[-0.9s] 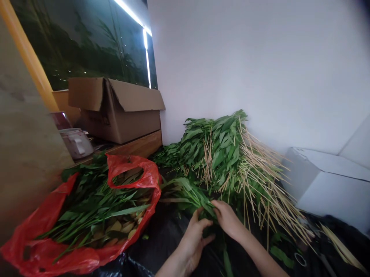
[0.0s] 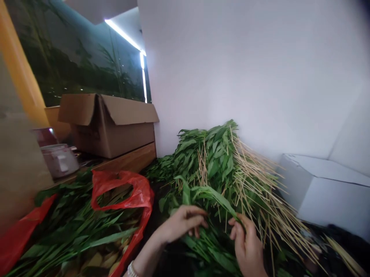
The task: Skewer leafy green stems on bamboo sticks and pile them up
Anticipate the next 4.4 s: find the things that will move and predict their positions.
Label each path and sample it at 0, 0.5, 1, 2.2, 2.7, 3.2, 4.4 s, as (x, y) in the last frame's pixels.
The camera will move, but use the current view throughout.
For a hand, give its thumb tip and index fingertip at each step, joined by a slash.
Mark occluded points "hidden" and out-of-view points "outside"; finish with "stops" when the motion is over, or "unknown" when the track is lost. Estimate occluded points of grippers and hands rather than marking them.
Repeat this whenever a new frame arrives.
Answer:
leafy green stem: (213, 195) (196, 201) (199, 200) (202, 206) (205, 206) (203, 200) (208, 206)
left hand: (205, 221)/(209, 217) (199, 205)/(198, 210) (203, 213)/(206, 219) (200, 216)/(204, 211) (189, 201)/(187, 207) (183, 195)/(182, 196) (196, 214)/(204, 209)
right hand: (238, 226)/(236, 216) (220, 228)/(217, 229) (223, 225)/(222, 230) (221, 232)/(219, 229) (224, 230)/(223, 226) (227, 229)/(227, 224) (226, 228)/(224, 224)

